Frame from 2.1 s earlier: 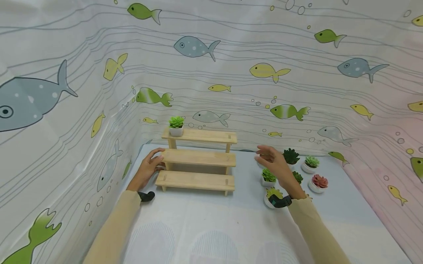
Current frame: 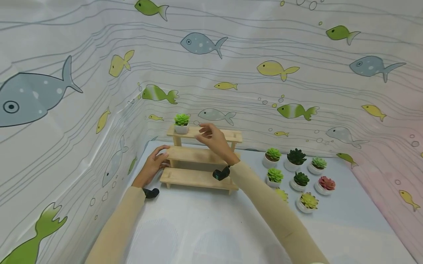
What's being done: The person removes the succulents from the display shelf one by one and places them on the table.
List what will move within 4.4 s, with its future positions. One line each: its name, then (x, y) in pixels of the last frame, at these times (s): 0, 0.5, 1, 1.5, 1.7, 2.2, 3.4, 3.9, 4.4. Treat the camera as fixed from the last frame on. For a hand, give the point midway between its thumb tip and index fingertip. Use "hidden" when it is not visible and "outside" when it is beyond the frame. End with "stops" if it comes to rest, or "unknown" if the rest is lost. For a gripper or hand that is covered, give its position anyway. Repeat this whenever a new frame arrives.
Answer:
bright green succulent in white pot: (182, 124) (182, 124) (182, 123) (182, 124) (182, 124) (183, 125) (200, 129) (208, 133) (217, 137)
right hand: (193, 131) (185, 124) (180, 120) (178, 121) (178, 122) (179, 124) (197, 129) (205, 133) (215, 137)

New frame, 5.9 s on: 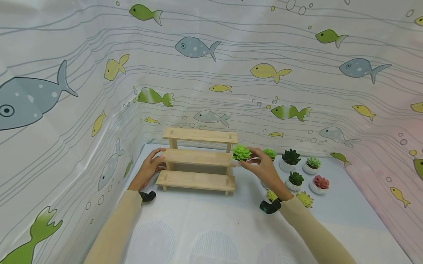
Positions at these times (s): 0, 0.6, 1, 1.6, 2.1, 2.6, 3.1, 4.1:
bright green succulent in white pot: (241, 155) (254, 163) (264, 168) (275, 176) (286, 181) (297, 187) (314, 191) (334, 204)
right hand: (239, 155) (253, 163) (262, 168) (274, 176) (285, 181) (297, 187) (315, 190) (335, 203)

